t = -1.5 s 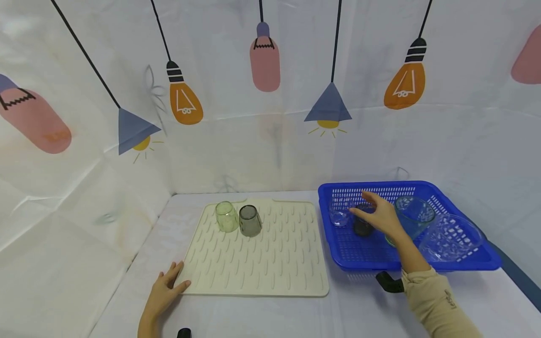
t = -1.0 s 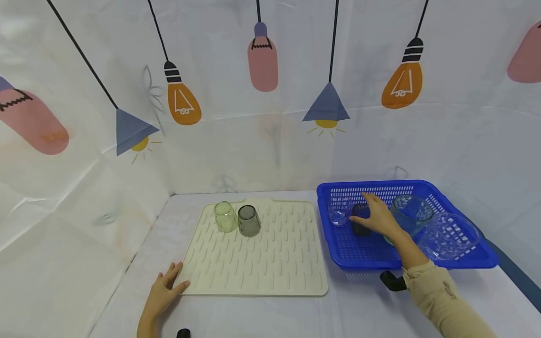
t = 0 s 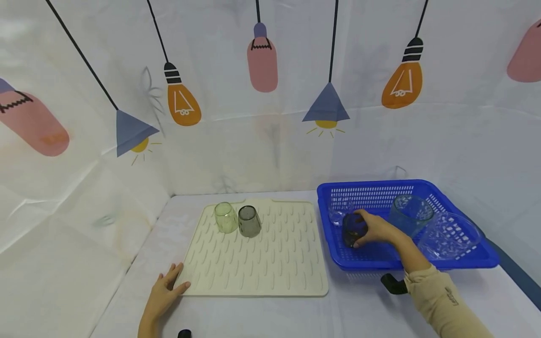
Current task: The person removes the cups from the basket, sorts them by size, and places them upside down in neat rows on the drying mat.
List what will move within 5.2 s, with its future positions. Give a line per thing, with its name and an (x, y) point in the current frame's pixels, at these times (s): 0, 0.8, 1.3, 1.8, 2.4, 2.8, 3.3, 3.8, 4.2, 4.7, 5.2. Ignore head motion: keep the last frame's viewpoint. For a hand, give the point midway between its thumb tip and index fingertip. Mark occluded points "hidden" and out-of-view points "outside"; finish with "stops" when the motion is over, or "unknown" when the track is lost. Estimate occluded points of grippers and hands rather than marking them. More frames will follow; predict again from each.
amber glass cup: (354, 229) (347, 231) (349, 223) (350, 217) (338, 221) (328, 225) (318, 226) (310, 228) (304, 230) (300, 232) (298, 230)
left hand: (182, 277) (182, 277) (182, 276) (192, 258) (217, 246) (237, 241) (260, 235) (280, 232) (294, 230) (298, 229) (302, 229)
right hand: (356, 233) (347, 233) (350, 221) (352, 216) (339, 220) (328, 223) (318, 225) (309, 228) (305, 228) stops

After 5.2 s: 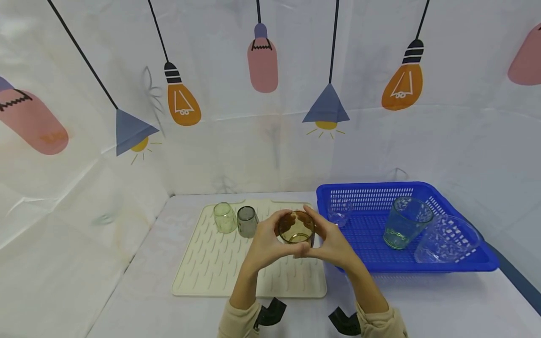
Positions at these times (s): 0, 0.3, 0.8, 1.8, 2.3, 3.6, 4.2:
amber glass cup: (296, 231) (294, 230) (300, 231) (302, 232) (293, 219) (280, 210) (277, 211)
left hand: (301, 230) (297, 226) (292, 230) (292, 245) (245, 269) (176, 279) (178, 277)
right hand: (302, 231) (299, 242) (309, 241) (308, 227) (297, 215) (282, 206) (276, 205)

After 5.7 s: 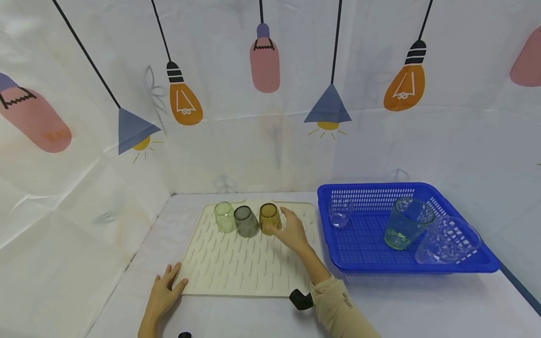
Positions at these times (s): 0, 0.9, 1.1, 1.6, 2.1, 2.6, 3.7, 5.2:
small clear glass cup: (340, 213) (340, 213) (340, 213) (340, 213) (340, 213) (340, 213) (339, 213) (353, 197)
right hand: (275, 219) (306, 229) (322, 232) (355, 237) (366, 214) (357, 193) (342, 209) (357, 190)

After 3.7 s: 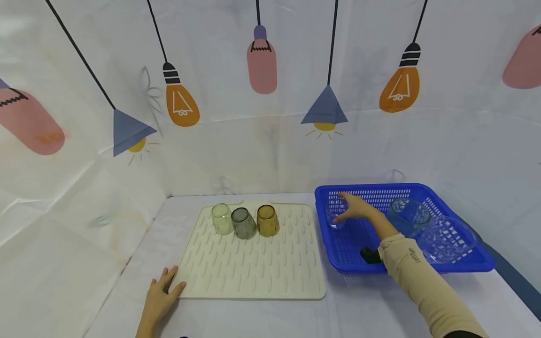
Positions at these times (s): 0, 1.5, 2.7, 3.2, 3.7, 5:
small clear glass cup: (336, 214) (351, 198) (346, 226) (330, 231) (320, 234) (300, 237)
left hand: (176, 279) (176, 280) (177, 279) (179, 274) (187, 265) (266, 240)
right hand: (339, 210) (354, 191) (352, 220) (332, 228) (320, 231) (301, 236)

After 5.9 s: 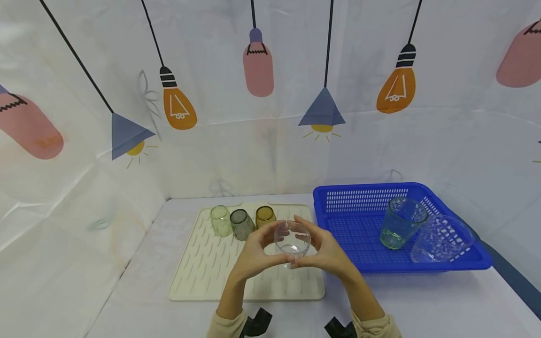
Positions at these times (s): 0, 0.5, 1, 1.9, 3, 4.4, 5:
small clear glass cup: (292, 242) (290, 240) (290, 242) (295, 236) (313, 220) (301, 195) (290, 201)
left hand: (291, 241) (296, 240) (295, 242) (283, 235) (237, 262) (177, 282) (178, 282)
right hand: (293, 241) (292, 241) (291, 243) (307, 241) (322, 216) (300, 190) (289, 198)

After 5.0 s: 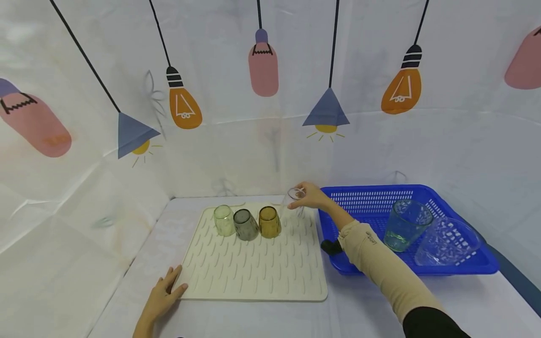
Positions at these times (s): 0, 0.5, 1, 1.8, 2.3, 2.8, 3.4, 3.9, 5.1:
small clear glass cup: (293, 201) (290, 209) (290, 218) stops
right hand: (292, 199) (288, 207) (287, 215) (288, 214) (295, 206) (319, 209) (350, 217) (377, 225) (446, 256)

